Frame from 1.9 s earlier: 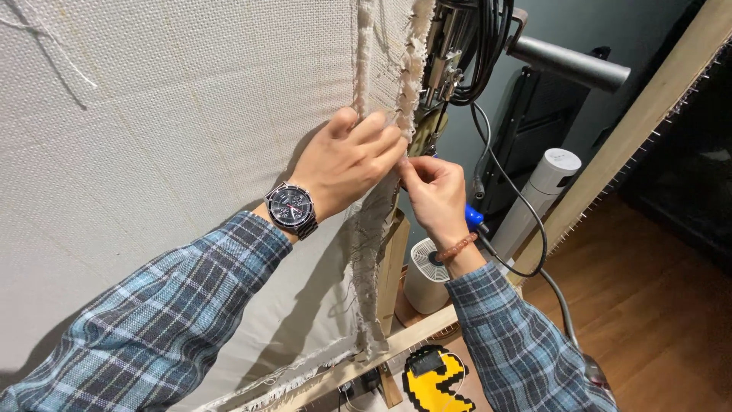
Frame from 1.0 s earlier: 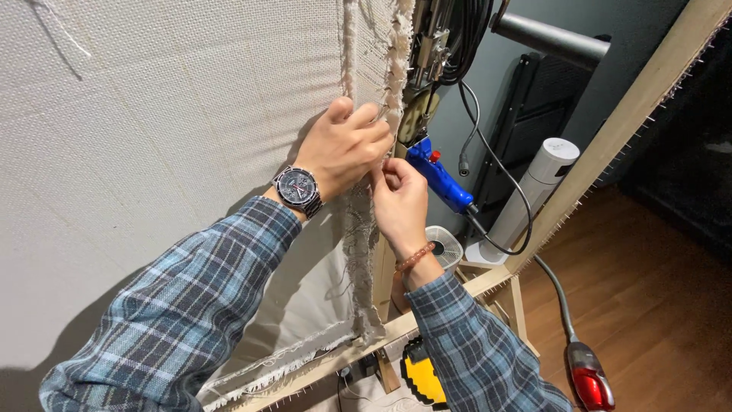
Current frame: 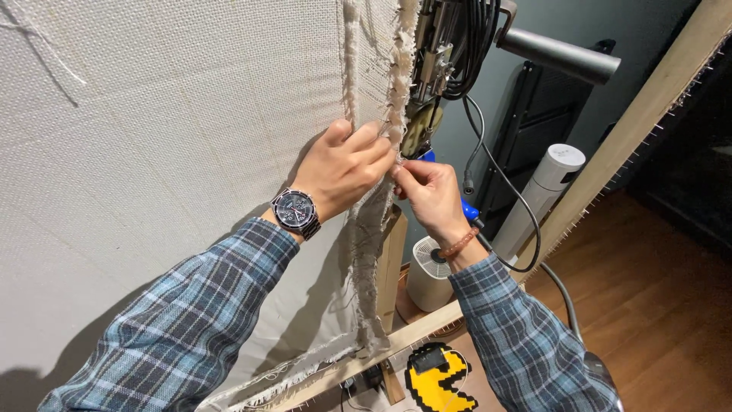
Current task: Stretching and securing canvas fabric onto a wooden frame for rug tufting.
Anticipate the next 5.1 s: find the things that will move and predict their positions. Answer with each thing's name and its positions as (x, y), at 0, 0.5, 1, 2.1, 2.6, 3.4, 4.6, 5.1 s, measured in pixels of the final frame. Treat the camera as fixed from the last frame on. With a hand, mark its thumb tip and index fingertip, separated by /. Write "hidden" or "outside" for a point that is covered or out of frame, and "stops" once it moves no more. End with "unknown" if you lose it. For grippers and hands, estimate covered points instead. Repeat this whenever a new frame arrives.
white woven canvas fabric: (186, 149) (184, 159) (185, 157) (188, 159) (193, 160) (190, 163) (191, 168) (191, 171)
left hand: (382, 152)/(383, 157) (382, 163)/(379, 164) (378, 166)/(373, 165) (379, 168)/(384, 171) (383, 168)/(384, 171) (370, 171)/(371, 179) (379, 178)/(379, 181) (378, 177)/(379, 181)
right hand: (397, 170)/(390, 174) (387, 182)/(393, 175) (380, 188)/(380, 188) (394, 183)/(387, 186) (394, 181)/(385, 187) (394, 180)/(386, 180) (388, 191)/(386, 188) (391, 193)/(387, 189)

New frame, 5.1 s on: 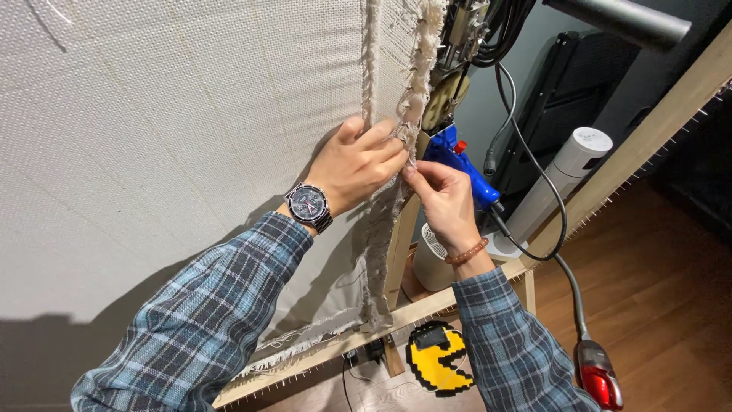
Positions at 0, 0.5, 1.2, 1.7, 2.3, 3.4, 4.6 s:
left hand: (396, 152)/(396, 157) (392, 153)/(397, 156) (395, 165)/(397, 165) (392, 166)/(396, 167) (385, 165)/(395, 166) (395, 179)/(395, 176) (390, 185)/(391, 188)
right hand: (407, 171)/(404, 166) (406, 168)/(402, 167) (395, 185)/(402, 173) (402, 183)/(404, 176) (405, 178)/(406, 171) (397, 192)/(399, 186) (392, 203)/(396, 191)

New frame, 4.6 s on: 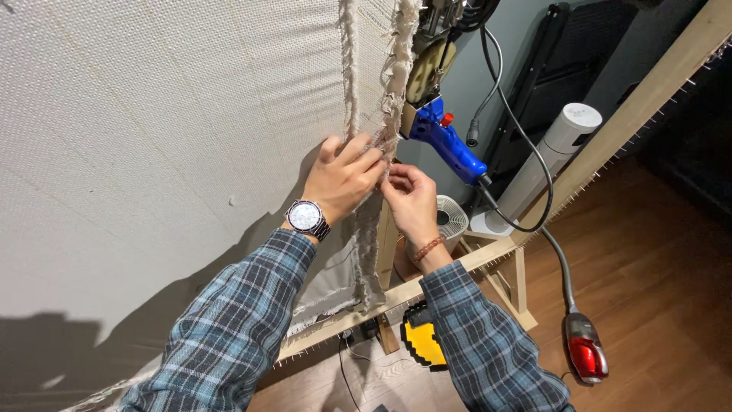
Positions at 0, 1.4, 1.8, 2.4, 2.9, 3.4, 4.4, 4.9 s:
white woven canvas fabric: (182, 125) (186, 131) (190, 129) (188, 129) (184, 134) (189, 135) stops
left hand: (378, 162)/(378, 164) (379, 174)/(381, 173) (376, 173)/(381, 171) (376, 173)/(380, 172) (374, 178)/(375, 177) (378, 182)/(376, 183) (378, 181)/(379, 180) (380, 192)/(378, 192)
right hand: (381, 181)/(385, 168) (377, 187)/(382, 177) (388, 187)/(388, 179) (388, 183)/(387, 179) (387, 187)/(386, 181) (385, 194)/(385, 189) (386, 190)/(388, 187) (379, 205)/(380, 197)

